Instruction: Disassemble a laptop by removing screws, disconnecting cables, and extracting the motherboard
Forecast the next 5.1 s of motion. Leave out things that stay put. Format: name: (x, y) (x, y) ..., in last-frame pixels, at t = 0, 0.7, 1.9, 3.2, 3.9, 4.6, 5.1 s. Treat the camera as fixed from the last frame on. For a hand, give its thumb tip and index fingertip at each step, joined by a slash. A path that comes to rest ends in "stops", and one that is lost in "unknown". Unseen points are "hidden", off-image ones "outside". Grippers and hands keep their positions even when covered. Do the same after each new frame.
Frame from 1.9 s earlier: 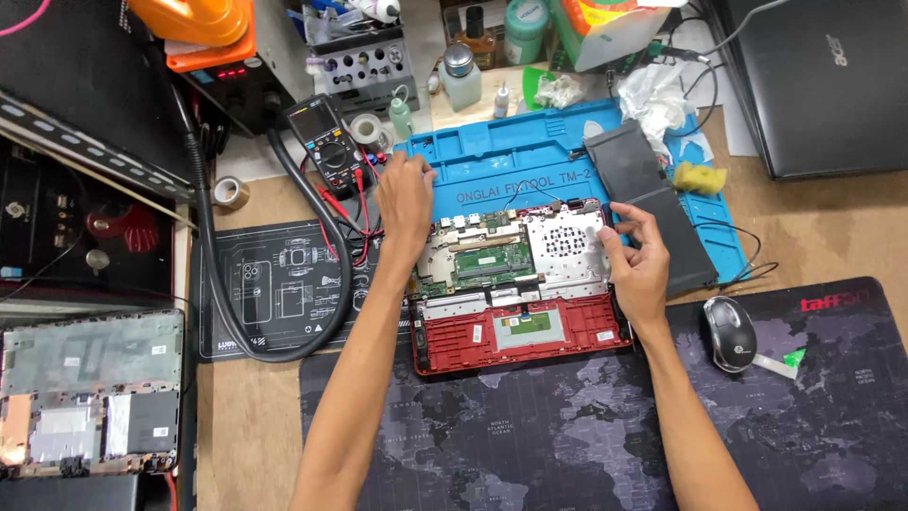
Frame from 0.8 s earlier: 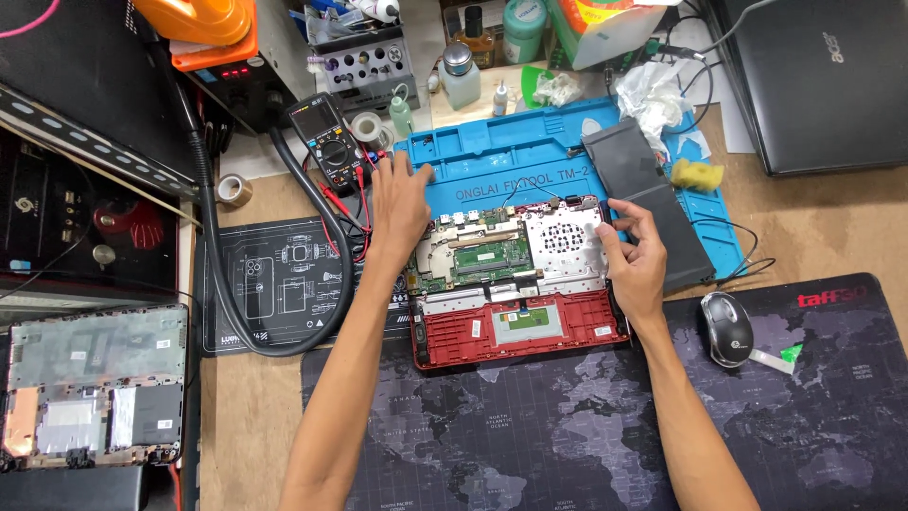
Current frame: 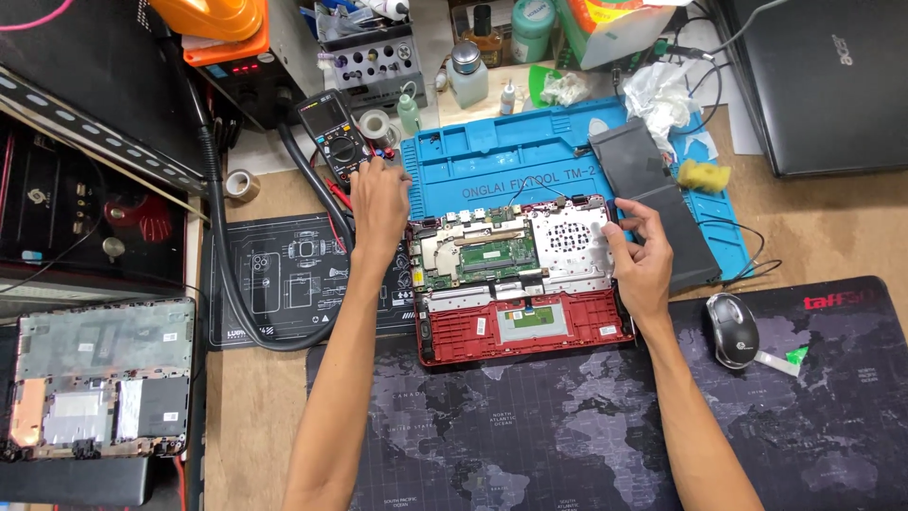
blue and black precision screwdriver: (617, 230) (618, 230) (619, 236) (618, 232) (618, 231) (621, 242) (623, 290)
left hand: (407, 189)/(404, 190) (414, 181)/(423, 183) (421, 185)/(431, 177) (472, 175)/(473, 181) (431, 186)/(441, 177) (403, 243)/(410, 222) (406, 289)/(405, 263)
right hand: (613, 227)/(620, 202) (612, 226)/(619, 202) (612, 226)/(618, 201) (613, 226)/(619, 203) (613, 225)/(618, 201) (619, 226)/(613, 216) (617, 245)/(608, 271)

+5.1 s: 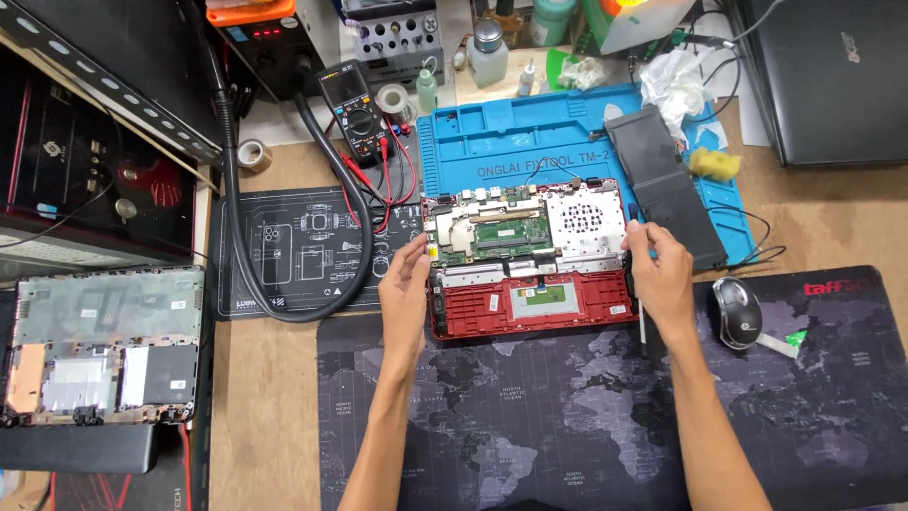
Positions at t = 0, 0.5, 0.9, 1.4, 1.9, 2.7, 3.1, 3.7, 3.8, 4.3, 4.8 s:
blue and black precision screwdriver: (637, 267) (629, 256) (641, 254) (597, 218) (434, 117) (344, 36) hidden hidden hidden hidden hidden
left hand: (425, 259)/(424, 233) (424, 250)/(421, 222) (404, 229)/(411, 208) (403, 214)/(416, 197) (404, 214)/(416, 198) (403, 213)/(415, 201) (403, 213)/(415, 201) (404, 213)/(417, 200) (404, 214)/(416, 199) (406, 214)/(419, 199) (415, 220)/(426, 203)
right hand: (634, 222)/(623, 249) (631, 212)/(619, 238) (644, 208)/(628, 233) (628, 195)/(663, 159) (445, 123)/(458, 111) (353, 48)/(355, 45) (403, 38)/(364, 19) (410, 35)/(416, 33) (415, 27)/(419, 21) (472, 190)/(464, 179) (547, 256)/(537, 244)

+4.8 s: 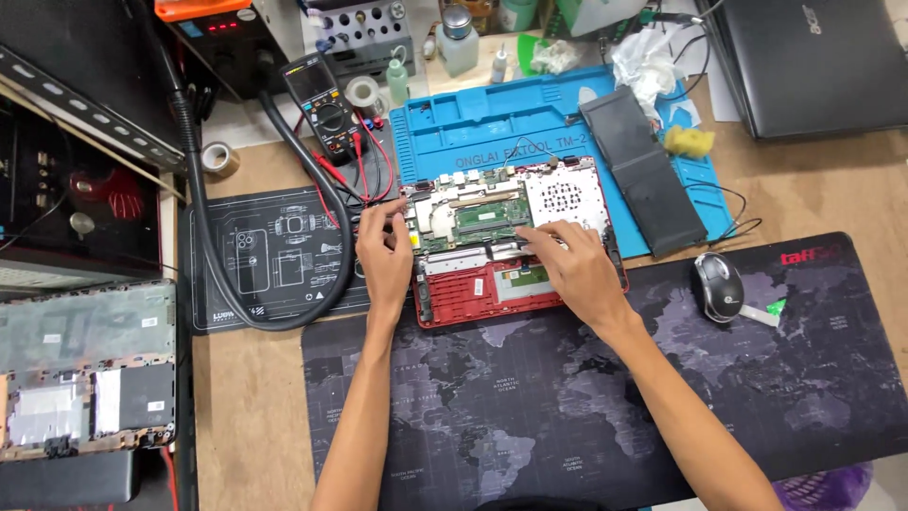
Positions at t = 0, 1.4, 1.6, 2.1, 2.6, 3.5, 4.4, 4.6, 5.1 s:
metal tweezers: (526, 237) (554, 236) (552, 236) (555, 239) (559, 261) (553, 260) (550, 263) (549, 262) (595, 166)
short black ribbon cable: (524, 252) (524, 252) (524, 252) (524, 252) (524, 252) (524, 252) (520, 257) (521, 257) (562, 168)
left hand: (397, 219)/(407, 201) (529, 281)/(521, 276) (523, 283)/(520, 273) (515, 290)/(522, 274) (531, 305)/(523, 280) (532, 306)/(526, 279) (532, 307)/(526, 279) (532, 308)/(524, 281) (433, 251)/(443, 249)
right hand: (533, 247)/(522, 235) (562, 247)/(555, 237) (562, 249)/(557, 237) (563, 251)/(557, 241) (569, 267)/(563, 261) (564, 266)/(557, 264) (564, 267)/(555, 266) (566, 268)/(555, 266) (605, 168)/(590, 174)

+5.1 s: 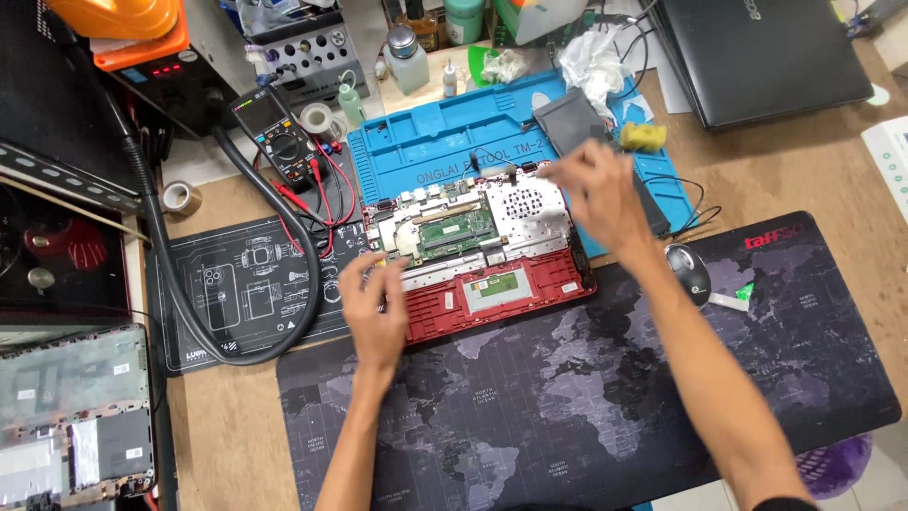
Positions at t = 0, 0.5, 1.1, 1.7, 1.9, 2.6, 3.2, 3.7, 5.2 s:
metal tweezers: (546, 172) (533, 82) (543, 87) (537, 242) (535, 243) (525, 247) (543, 231) (559, 219) (445, 276)
short black ribbon cable: (516, 176) (492, 104) (481, 106) stops
left hand: (395, 270)/(405, 268) (358, 265)/(377, 257) (358, 265)/(376, 258) (422, 277)/(421, 265) (483, 291)/(477, 274) (494, 296)/(482, 270) (494, 296)/(481, 270) (494, 294)/(481, 270) (374, 298)/(377, 273)
right hand: (556, 173)/(543, 179) (538, 81)/(530, 86) (544, 90)/(541, 81) (552, 246)/(541, 239) (549, 249)/(538, 240) (539, 246)/(525, 246) (552, 237)/(543, 225) (571, 229)/(558, 215) (454, 291)/(440, 265)

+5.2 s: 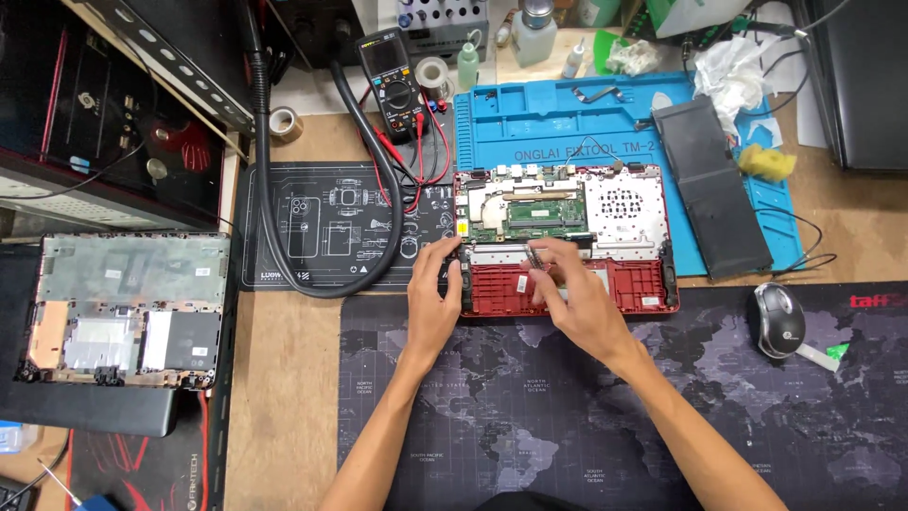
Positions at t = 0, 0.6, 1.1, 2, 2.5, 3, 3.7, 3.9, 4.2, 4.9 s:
metal tweezers: (533, 260) (506, 248) (504, 258) (508, 263) (513, 265) stops
left hand: (454, 265)/(463, 242) (454, 263)/(462, 246) (458, 263)/(464, 246) (465, 266)/(466, 246) (477, 278)/(463, 276) (477, 279)/(462, 279) (475, 272)/(459, 274) (475, 271)/(460, 275) (474, 272)/(461, 275) (472, 270)/(459, 268)
right hand: (539, 277)/(532, 248) (507, 256)/(496, 246) (497, 265)/(493, 256) (496, 265)/(498, 264) stops

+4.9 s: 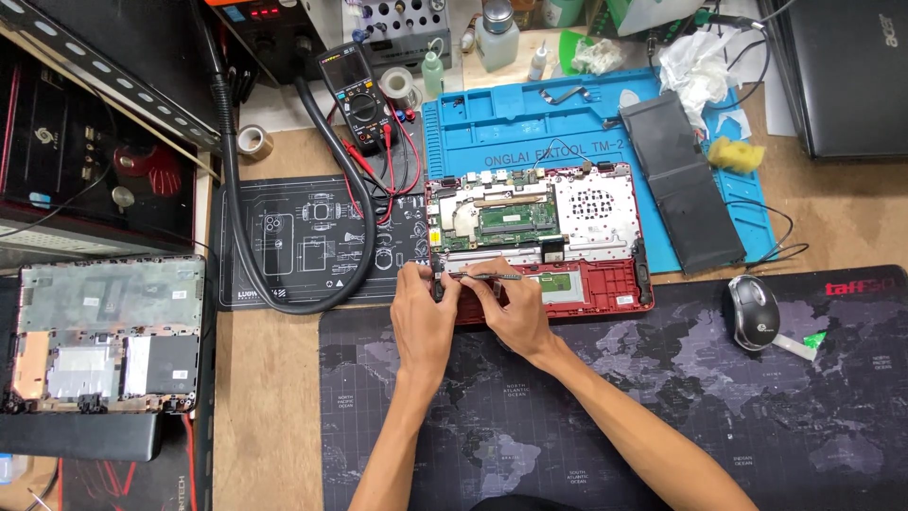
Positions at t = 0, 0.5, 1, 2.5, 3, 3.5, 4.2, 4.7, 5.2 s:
opened red laptop chassis: (538, 243) (538, 243) (538, 243) (521, 224) stops
metal tweezers: (484, 277) (484, 279) (487, 272) (521, 240) (480, 237) (514, 229) (502, 241) (527, 238) (530, 238)
left hand: (444, 279)/(431, 278) (444, 279)/(433, 278) (449, 281)/(431, 276) (427, 245)/(418, 246) (424, 247)/(417, 252) (425, 242)/(419, 244) (428, 240)/(420, 244) (429, 245)/(419, 237) (430, 245)/(419, 232)
right hand: (467, 279)/(468, 278) (463, 280)/(465, 280) (469, 275)/(472, 273) (508, 246)/(508, 237) (462, 241)/(465, 233) (498, 235)/(497, 229) (481, 243)/(485, 239) (510, 245)/(510, 234) (514, 244)/(513, 235)

